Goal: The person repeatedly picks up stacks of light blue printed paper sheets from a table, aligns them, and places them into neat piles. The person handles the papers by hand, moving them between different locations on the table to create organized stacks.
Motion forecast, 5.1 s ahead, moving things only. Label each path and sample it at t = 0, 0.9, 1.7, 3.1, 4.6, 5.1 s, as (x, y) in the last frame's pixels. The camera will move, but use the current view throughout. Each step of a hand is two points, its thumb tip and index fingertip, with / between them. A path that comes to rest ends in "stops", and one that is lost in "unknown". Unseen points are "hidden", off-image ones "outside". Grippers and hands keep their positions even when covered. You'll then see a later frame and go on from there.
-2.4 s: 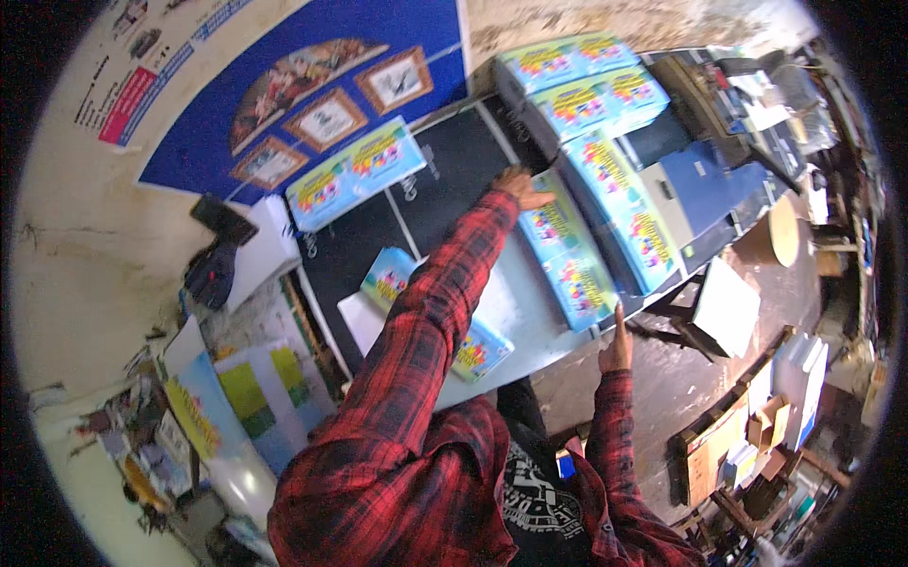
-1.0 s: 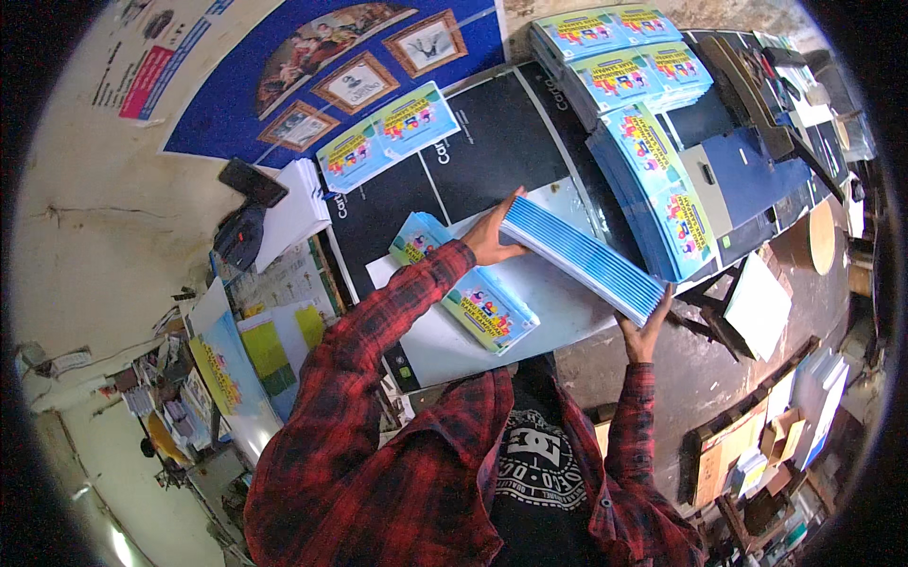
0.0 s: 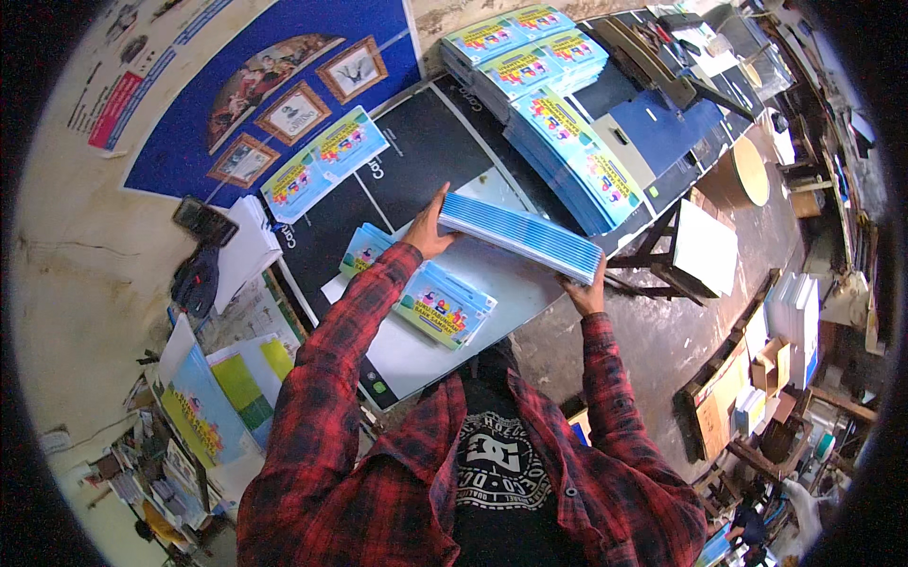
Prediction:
stack of light blue printed booklets: (519, 238) (352, 164) (313, 164) stops
stack of light blue printed booklets: (420, 288) (420, 288) (420, 288) (420, 288) (412, 286) (394, 291)
left hand: (461, 235)/(447, 183) (298, 186)/(294, 198) (267, 227)/(293, 227) (238, 209)/(279, 189) (396, 342)/(392, 336) (406, 302)/(400, 309)
right hand: (562, 277)/(596, 247) (403, 135)/(414, 129) (387, 129)/(394, 128) (376, 98)/(364, 120) (464, 300)/(460, 265) (431, 296)/(444, 277)

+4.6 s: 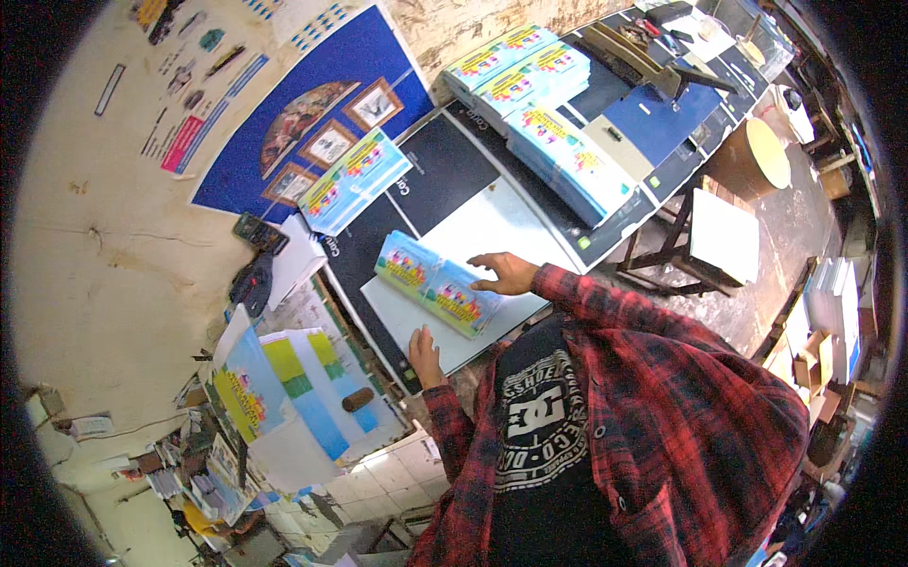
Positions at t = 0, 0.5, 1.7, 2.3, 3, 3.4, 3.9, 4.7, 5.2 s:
stack of light blue printed booklets: (437, 283) (428, 291) (480, 280) (485, 283) stops
left hand: (422, 331)/(421, 329) (435, 301)/(432, 309) (492, 302)/(464, 266) (492, 303)/(465, 269) (487, 303)/(464, 268) stops
right hand: (474, 288)/(473, 261) (452, 291)/(467, 276) (496, 271)/(493, 251) (491, 254)/(486, 245) (495, 248)/(479, 242) (503, 250)/(489, 251) (499, 259)/(490, 252) (498, 266)/(485, 258) (496, 262)/(483, 255)

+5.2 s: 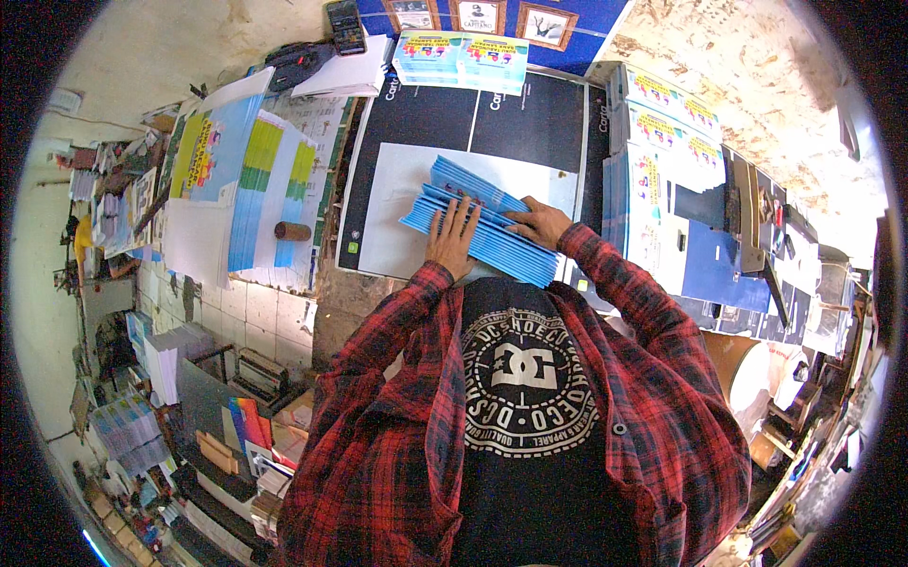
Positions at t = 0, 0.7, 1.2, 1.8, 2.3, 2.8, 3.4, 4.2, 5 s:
stack of light blue printed booklets: (480, 238) (479, 239) (479, 241) (478, 242) (480, 241) (480, 241) (480, 243) (390, 227) (389, 230)
thin stack of light blue printed booklets: hidden hidden hidden hidden hidden hidden (483, 194) (487, 193) (504, 220)
right hand: (512, 231)/(506, 214) (512, 226)/(509, 214) (508, 239)/(511, 216) (509, 236)/(511, 214) (509, 232)/(510, 212) (510, 232)/(511, 212) (511, 209)/(521, 195) (538, 216)/(542, 204) (559, 232)/(578, 210)

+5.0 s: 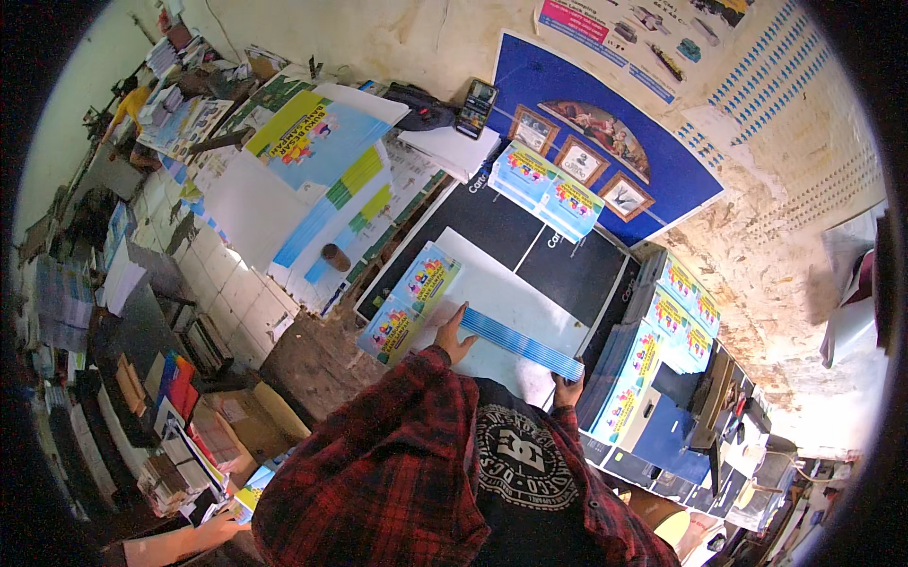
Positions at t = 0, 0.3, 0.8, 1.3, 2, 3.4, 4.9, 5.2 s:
thin stack of light blue printed booklets: (521, 343) (524, 338) (538, 277) (549, 185) stops
left hand: (474, 336)/(466, 302) (476, 330)/(467, 293) (497, 251)/(490, 241) (521, 159)/(502, 154) (505, 157)/(495, 152) (569, 181)/(565, 200) (537, 298)/(532, 281) (538, 299)/(532, 281)
right hand: (554, 369)/(576, 356) (560, 368)/(578, 356) (576, 324)/(585, 318) (589, 216)/(593, 227) (606, 237)/(589, 242) (548, 343)/(538, 343) (520, 222)/(521, 193) (523, 216)/(524, 192)

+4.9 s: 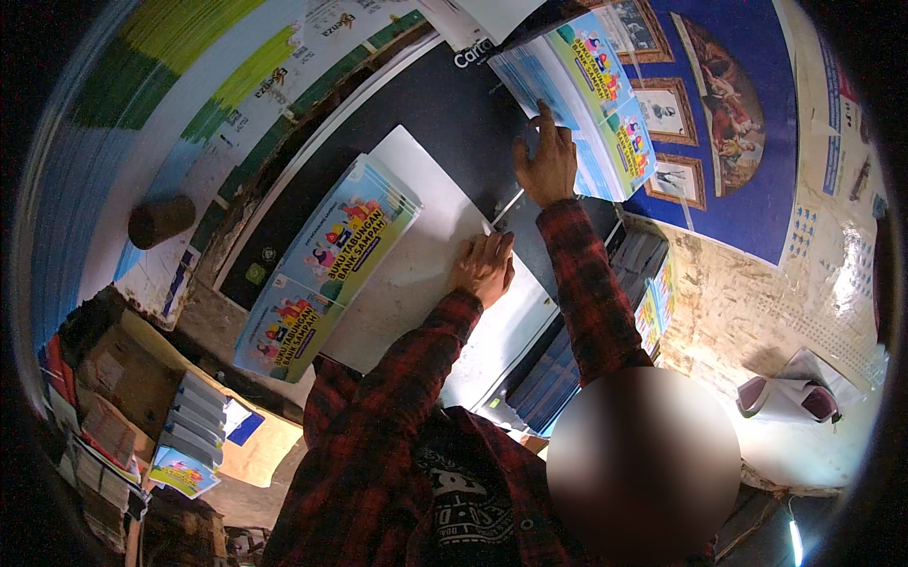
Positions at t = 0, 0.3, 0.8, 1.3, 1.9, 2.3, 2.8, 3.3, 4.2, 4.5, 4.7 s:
pile of light blue printed booklets: (575, 111) (575, 111) (575, 111) (575, 111) (575, 111) (570, 108) (569, 104) (549, 108) (485, 160) (479, 207) (481, 237)
left hand: (510, 261)/(509, 235) (511, 262)/(508, 234) (497, 259)/(490, 228) (384, 308)/(377, 295) (554, 125)/(478, 127) (579, 97)/(514, 100) (566, 95)/(508, 92) (544, 97)/(513, 105) (462, 141)/(452, 139) (469, 190)/(454, 185) (463, 220)/(449, 205)
right hand: (525, 144)/(546, 102) (538, 142)/(556, 106) (492, 373)/(496, 357) (473, 378)/(475, 362) (625, 212)/(596, 196) (590, 166)/(583, 160) (626, 164)/(589, 146) (580, 170)/(555, 174) (519, 213)/(468, 199) (486, 251)/(462, 236) (487, 279)/(468, 255)

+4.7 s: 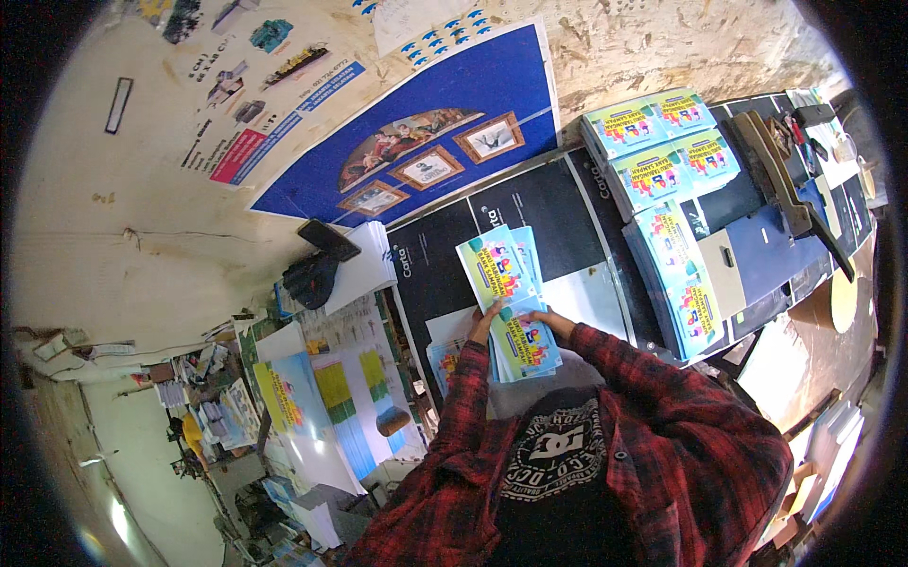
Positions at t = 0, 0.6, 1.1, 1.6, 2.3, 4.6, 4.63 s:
pile of light blue printed booklets: (509, 303) (540, 351) (556, 361) (563, 337) (558, 351) (563, 372) (564, 373)
left hand: (498, 306)/(499, 299) (550, 381)/(546, 351) (550, 379)/(544, 348) (547, 370)/(530, 335) (563, 367)/(569, 318) (484, 370)/(492, 350) (492, 370)/(494, 350)
right hand: (526, 320)/(520, 313) (577, 377)/(564, 317) (583, 380)/(576, 314) (583, 365)/(573, 321) (575, 380)/(587, 366) (653, 323)/(628, 314) (652, 323)/(629, 314)

